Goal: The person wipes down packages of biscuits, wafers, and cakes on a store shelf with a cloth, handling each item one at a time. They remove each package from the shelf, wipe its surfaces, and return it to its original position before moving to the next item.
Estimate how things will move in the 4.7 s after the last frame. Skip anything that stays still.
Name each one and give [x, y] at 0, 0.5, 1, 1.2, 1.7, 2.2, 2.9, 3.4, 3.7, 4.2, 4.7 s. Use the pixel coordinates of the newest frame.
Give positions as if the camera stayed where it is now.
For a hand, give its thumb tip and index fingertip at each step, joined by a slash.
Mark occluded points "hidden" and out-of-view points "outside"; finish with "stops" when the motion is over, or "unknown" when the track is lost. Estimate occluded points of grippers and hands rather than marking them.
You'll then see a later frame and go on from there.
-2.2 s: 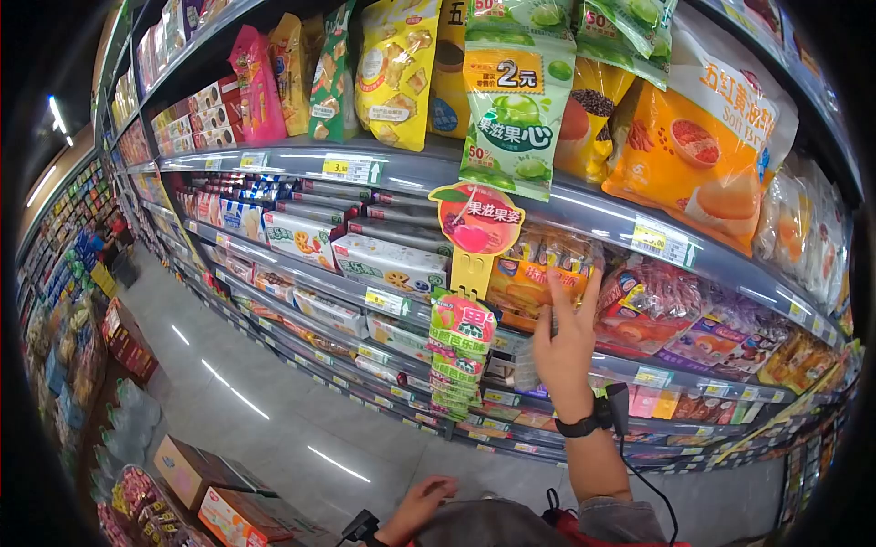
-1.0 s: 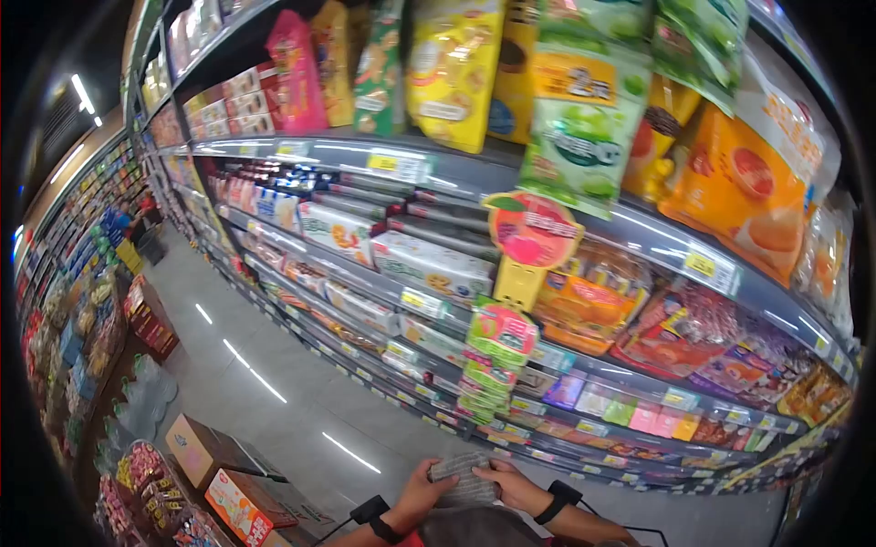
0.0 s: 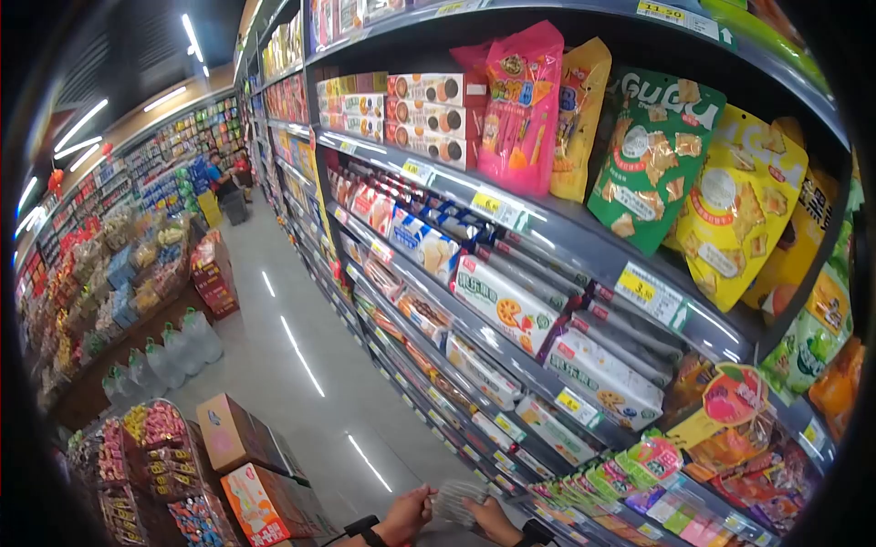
gray cleaning cloth: [457, 503] [463, 472] [412, 420] [379, 402] [389, 416] [436, 456] [427, 441] [476, 380] [439, 367] [353, 378] [406, 350]
white and red strawberry biscuit pack: [504, 304] [504, 304] [504, 304] [504, 304] [504, 304] [508, 306] [462, 315] [424, 382] [408, 386] [374, 345] [375, 399]
left hand: [429, 485]/[437, 485] [434, 432]/[430, 453] [392, 395]/[391, 406] [374, 380]/[366, 388] [405, 344]/[407, 348] [492, 309]/[512, 279] [437, 302]/[467, 276] [393, 387]/[393, 361] [381, 391]/[384, 365] [361, 339]/[384, 348] [361, 356]/[394, 377]
right hand: [459, 499]/[455, 490] [465, 481]/[467, 476] [410, 429]/[417, 424] [373, 403]/[376, 401] [384, 414]/[394, 412] [432, 459]/[442, 460] [425, 443]/[435, 442] [451, 395]/[473, 375] [430, 380]/[448, 356] [347, 413]/[347, 378] [391, 380]/[403, 352]

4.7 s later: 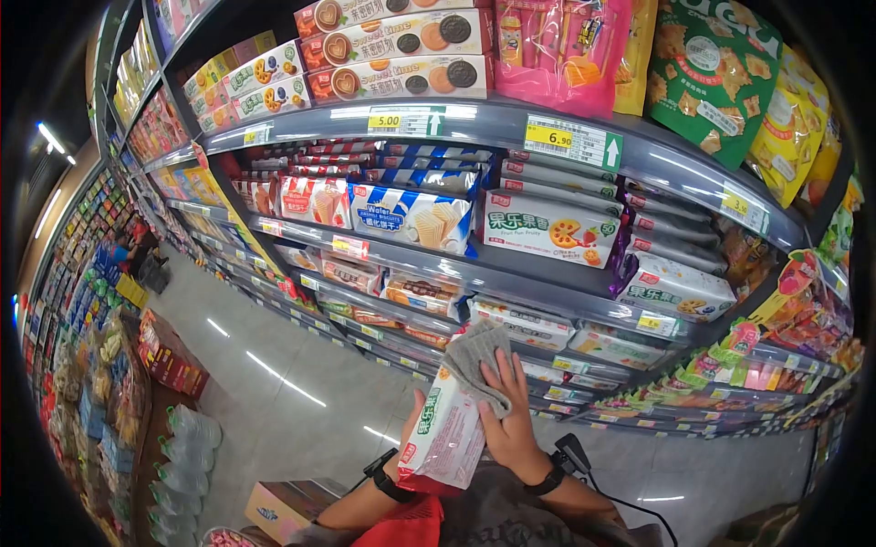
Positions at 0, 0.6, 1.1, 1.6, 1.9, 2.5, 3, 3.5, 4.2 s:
gray cleaning cloth: [479, 361] [470, 412] [506, 395] [457, 392] [486, 395] [585, 266] [509, 247] [526, 403] [560, 439]
white and red strawberry biscuit pack: [449, 424] [417, 403] [445, 407] [436, 379] [413, 373] [407, 382] [414, 399] [470, 336] [557, 242]
left hand: [411, 391]/[463, 392] [380, 386]/[426, 379] [420, 391]/[434, 380] [422, 390]/[419, 372] [380, 375]/[390, 360] [374, 387]/[384, 372] [385, 403]/[389, 387] [464, 345]/[448, 299] [575, 256]/[616, 232]
right hand: [481, 404]/[480, 367] [471, 426]/[476, 450] [524, 405]/[514, 383] [459, 436]/[437, 404] [481, 430]/[475, 397] [579, 301]/[581, 276] [495, 274]/[488, 250] [540, 402]/[540, 390] [563, 447]/[566, 425]

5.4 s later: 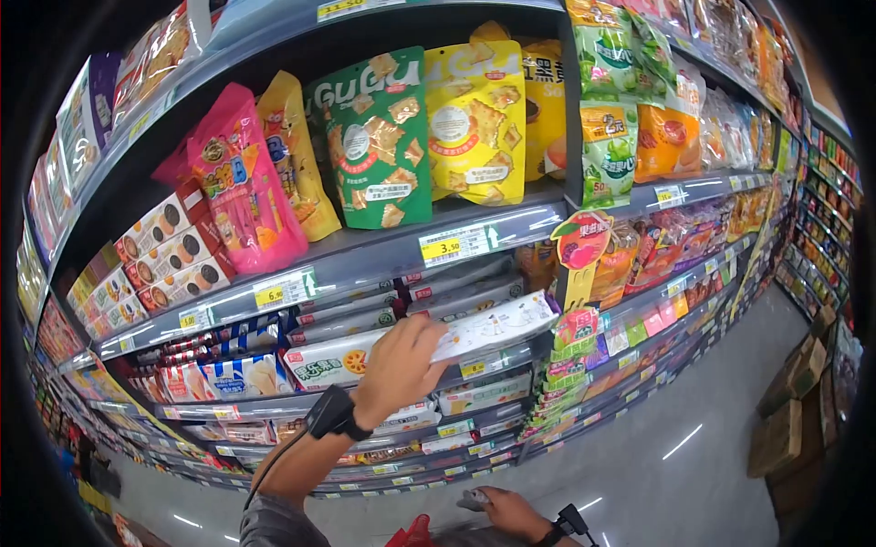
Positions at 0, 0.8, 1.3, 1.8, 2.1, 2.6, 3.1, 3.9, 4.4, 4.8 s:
gray cleaning cloth: [472, 501] [449, 432] [365, 519] [334, 462] [344, 504] [357, 521] [436, 397] [432, 352] [523, 456] [516, 484]
white and purple blueberry biscuit pack: [486, 328] [429, 487] [376, 479] [363, 504] [333, 507] [333, 518] [335, 509] [359, 500] [474, 325] [478, 327]
left hand: [448, 363]/[443, 331] [420, 517]/[411, 497] [368, 529]/[357, 500] [352, 546]/[363, 522] [331, 529]/[349, 510] [306, 522]/[332, 505] [308, 513]/[323, 502] [338, 495]/[356, 487] [465, 344]/[462, 281] [476, 328]/[493, 296]
right hand: [479, 504]/[473, 489] [438, 466]/[427, 447] outside/[355, 541] [345, 480]/[331, 449] [337, 511]/[324, 496] [359, 534]/[349, 523] [451, 407]/[450, 388] [436, 372]/[436, 356] [543, 452]/[533, 452] [535, 477]/[524, 479]

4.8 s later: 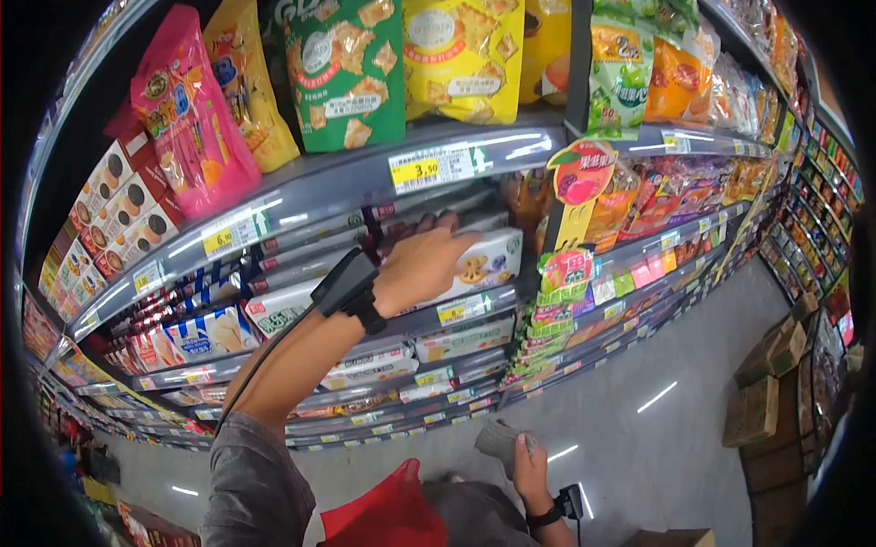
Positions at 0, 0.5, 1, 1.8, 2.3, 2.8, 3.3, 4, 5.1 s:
gray cleaning cloth: [500, 443] [474, 437] [418, 451] [321, 455] [306, 453] [297, 419] [214, 458] [257, 408] [252, 422]
blue and white wafer pack: [209, 335] [209, 335] [209, 335] [220, 332] [178, 352] [243, 452] [228, 457] [255, 461] [258, 462]
left hand: [457, 268]/[476, 232] [405, 328]/[425, 302] [397, 337]/[408, 302] [203, 347]/[190, 314] [165, 376]/[148, 349] [229, 473]/[233, 450] [219, 484]/[216, 455] [223, 458]/[250, 451] [228, 456]/[253, 446]
right hand: [520, 436]/[508, 437] [483, 432]/[478, 434] [420, 450]/[425, 448] [312, 457]/[322, 448] [296, 459]/[306, 451] [299, 416]/[301, 402] [240, 489]/[210, 476] [266, 419]/[268, 396] [254, 441]/[251, 424]

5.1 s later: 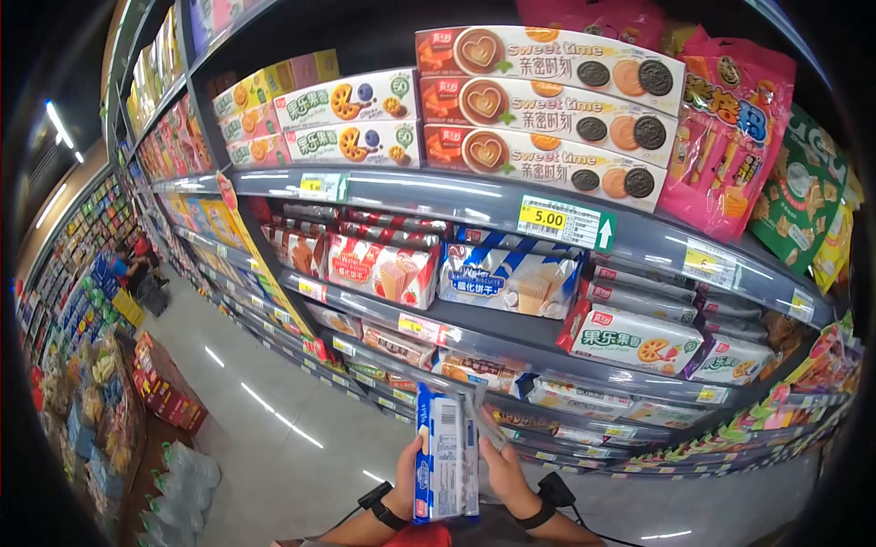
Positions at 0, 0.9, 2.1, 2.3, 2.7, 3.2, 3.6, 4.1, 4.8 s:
gray cleaning cloth: [485, 416] [415, 405] [471, 408] [471, 421] [533, 459] [553, 453] [547, 456] [536, 460] [525, 465]
blue and white wafer pack: [445, 453] [332, 415] [382, 353] [467, 307] [506, 291] [497, 299] [505, 304] [510, 307] [491, 306]
left hand: [418, 436]/[455, 435] [325, 405]/[310, 391] [372, 400]/[375, 332] [452, 360]/[482, 301] [509, 331]/[558, 307] [513, 333]/[547, 313] [472, 298]/[487, 264] [478, 313]/[487, 267] [386, 287]/[385, 252]
right hand: [480, 438]/[476, 415] [441, 400]/[443, 399] [478, 402]/[478, 397] [490, 427]/[493, 420] [550, 466]/[548, 460] [574, 454]/[570, 450] [570, 458]/[570, 452] [555, 463]/[560, 448] [534, 471]/[540, 458]

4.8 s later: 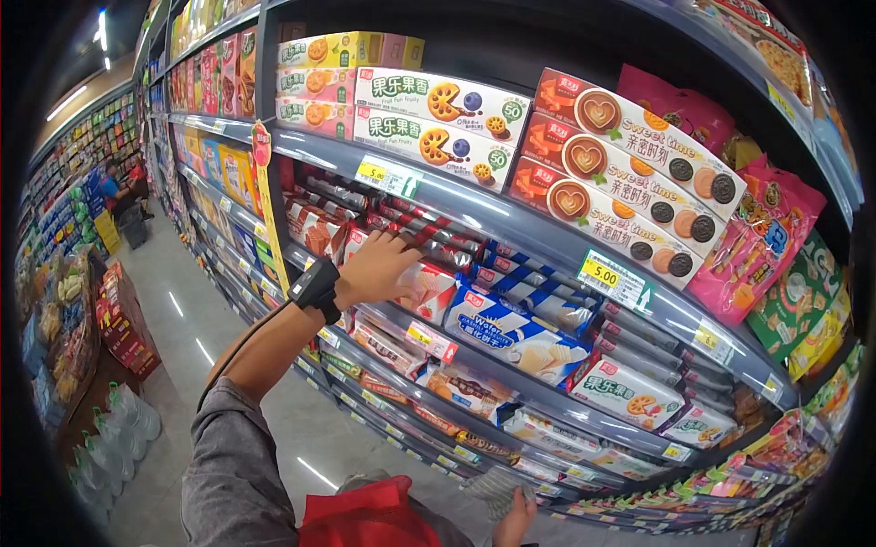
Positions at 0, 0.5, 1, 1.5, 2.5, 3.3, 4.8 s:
gray cleaning cloth: [495, 490] [497, 390] [515, 369] [518, 370] [516, 371] [370, 358] [258, 331]
red and white wafer pack: [401, 276] [404, 275] [404, 272] [410, 264] [417, 265] [309, 367] [283, 343]
left hand: [410, 294]/[417, 258] [415, 292]/[425, 255] [412, 288]/[422, 243] [419, 278]/[422, 236] [405, 283]/[398, 237] [291, 355]/[297, 344] [271, 315]/[301, 332]
right hand: [504, 496]/[510, 485] [517, 392]/[518, 374] [540, 362]/[543, 339] [542, 366]/[546, 345] [538, 363]/[539, 348] [374, 365]/[385, 355] [251, 360]/[245, 337]

